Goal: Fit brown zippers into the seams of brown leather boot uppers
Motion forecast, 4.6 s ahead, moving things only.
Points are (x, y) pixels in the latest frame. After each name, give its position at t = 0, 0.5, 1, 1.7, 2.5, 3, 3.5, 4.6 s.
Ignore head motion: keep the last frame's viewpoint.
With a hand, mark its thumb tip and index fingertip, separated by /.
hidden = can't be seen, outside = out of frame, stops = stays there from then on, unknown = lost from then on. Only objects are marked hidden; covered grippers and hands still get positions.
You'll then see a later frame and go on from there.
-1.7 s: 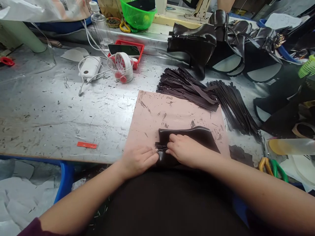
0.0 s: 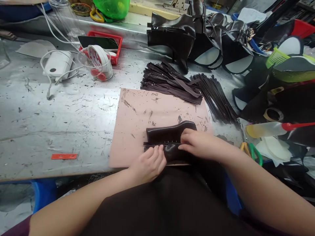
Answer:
brown leather boot upper with zipper: (175, 142) (174, 141) (173, 142) (176, 141) (178, 141) (179, 141) (178, 139) (193, 152)
left hand: (159, 163)/(164, 153) (162, 161)/(167, 151) (167, 162)/(171, 153) (168, 159)/(176, 151) (177, 163)/(185, 152) (179, 158)/(185, 152) (180, 156)/(186, 152) (166, 147)/(170, 147)
right hand: (178, 145)/(182, 147) (178, 146)/(181, 149) (177, 144)/(181, 147) (191, 144)/(194, 149) (203, 145)/(209, 150) (205, 145)/(210, 148) (202, 143)/(210, 140) (209, 122)/(212, 122)

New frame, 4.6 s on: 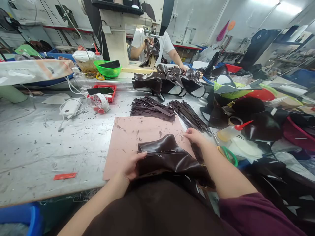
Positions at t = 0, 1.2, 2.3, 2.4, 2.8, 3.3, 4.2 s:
brown leather boot upper with zipper: (167, 155) (165, 164) (165, 164) (165, 164) (165, 164) (165, 163) (166, 161)
white marking pen with yellow band: (184, 134) (180, 173) (180, 174) (182, 172) (183, 172) (184, 172) (173, 177)
left hand: (147, 154)/(151, 154) (148, 167)/(155, 171) (149, 168)/(155, 171) (148, 168)/(155, 171) (148, 167)/(154, 170) (149, 167)/(156, 170) (149, 166)/(156, 167)
right hand: (185, 134)/(186, 134) (171, 171)/(168, 172) (172, 172)/(169, 174) (173, 170)/(171, 172) (174, 169)/(172, 171) (175, 171)/(174, 173) (167, 172)/(164, 174)

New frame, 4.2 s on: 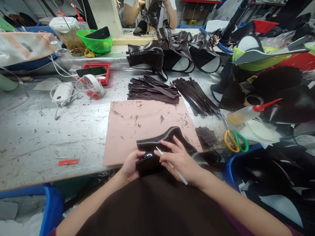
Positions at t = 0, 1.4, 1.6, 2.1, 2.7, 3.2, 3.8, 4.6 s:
white marking pen with yellow band: (171, 166) (195, 142) (192, 145) (184, 127) (175, 164) (171, 166) (169, 159) (173, 163)
left hand: (146, 154)/(153, 155) (153, 152)/(149, 140) (152, 153)/(148, 140) (152, 160)/(161, 154) (152, 161)/(160, 154) (152, 160)/(159, 154) (152, 161)/(159, 154) (153, 163)/(156, 158)
right hand: (165, 161)/(162, 163) (185, 145)/(188, 143) (185, 143)/(189, 142) (181, 133)/(178, 133) (172, 157)/(164, 156) (170, 159)/(162, 160) (169, 155)/(157, 152) (171, 158)/(164, 161)

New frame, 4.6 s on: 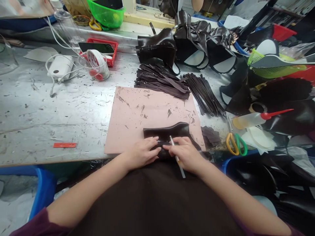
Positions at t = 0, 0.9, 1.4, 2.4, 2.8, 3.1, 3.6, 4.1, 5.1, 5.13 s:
white marking pen with yellow band: (178, 157) (181, 152) (180, 154) (181, 145) (181, 143) (175, 142) (184, 139) (177, 141) stops
right hand: (176, 152)/(168, 154) (180, 149)/(168, 146) (183, 150)/(168, 144) (178, 142)/(167, 139) (177, 141)/(165, 138) (174, 140)/(163, 137) (173, 136)/(166, 138) (167, 139)/(165, 142) (166, 141)/(165, 145) (166, 141)/(165, 146)

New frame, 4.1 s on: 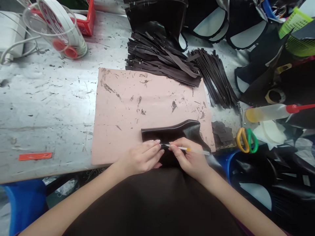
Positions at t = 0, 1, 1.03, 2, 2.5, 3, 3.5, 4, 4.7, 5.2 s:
white marking pen with yellow band: (187, 149) (185, 151) (185, 151) (192, 147) (191, 147) (190, 148) (190, 148) (195, 146) (196, 147) (205, 147)
right hand: (173, 146)/(170, 149) (172, 149)/(170, 154) (172, 149)/(170, 155) (178, 144)/(175, 149) (176, 144)/(175, 150) (177, 146)/(176, 153) (177, 146)/(175, 153) (181, 143)/(179, 150) (182, 143)/(179, 149) (188, 143)/(185, 148)

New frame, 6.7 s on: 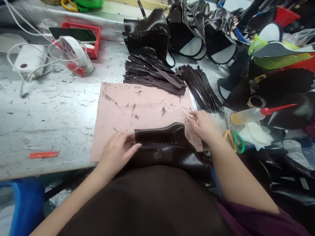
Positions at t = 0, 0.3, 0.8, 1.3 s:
brown leather boot upper with zipper: (165, 146) (165, 147) (167, 155) (172, 159)
left hand: (139, 144)/(134, 137) (141, 143)/(135, 147) (139, 152)/(146, 141) (147, 165)/(150, 166)
right hand: (192, 120)/(190, 118) (182, 138)/(179, 134) (186, 140)/(178, 130) (187, 156)/(179, 133)

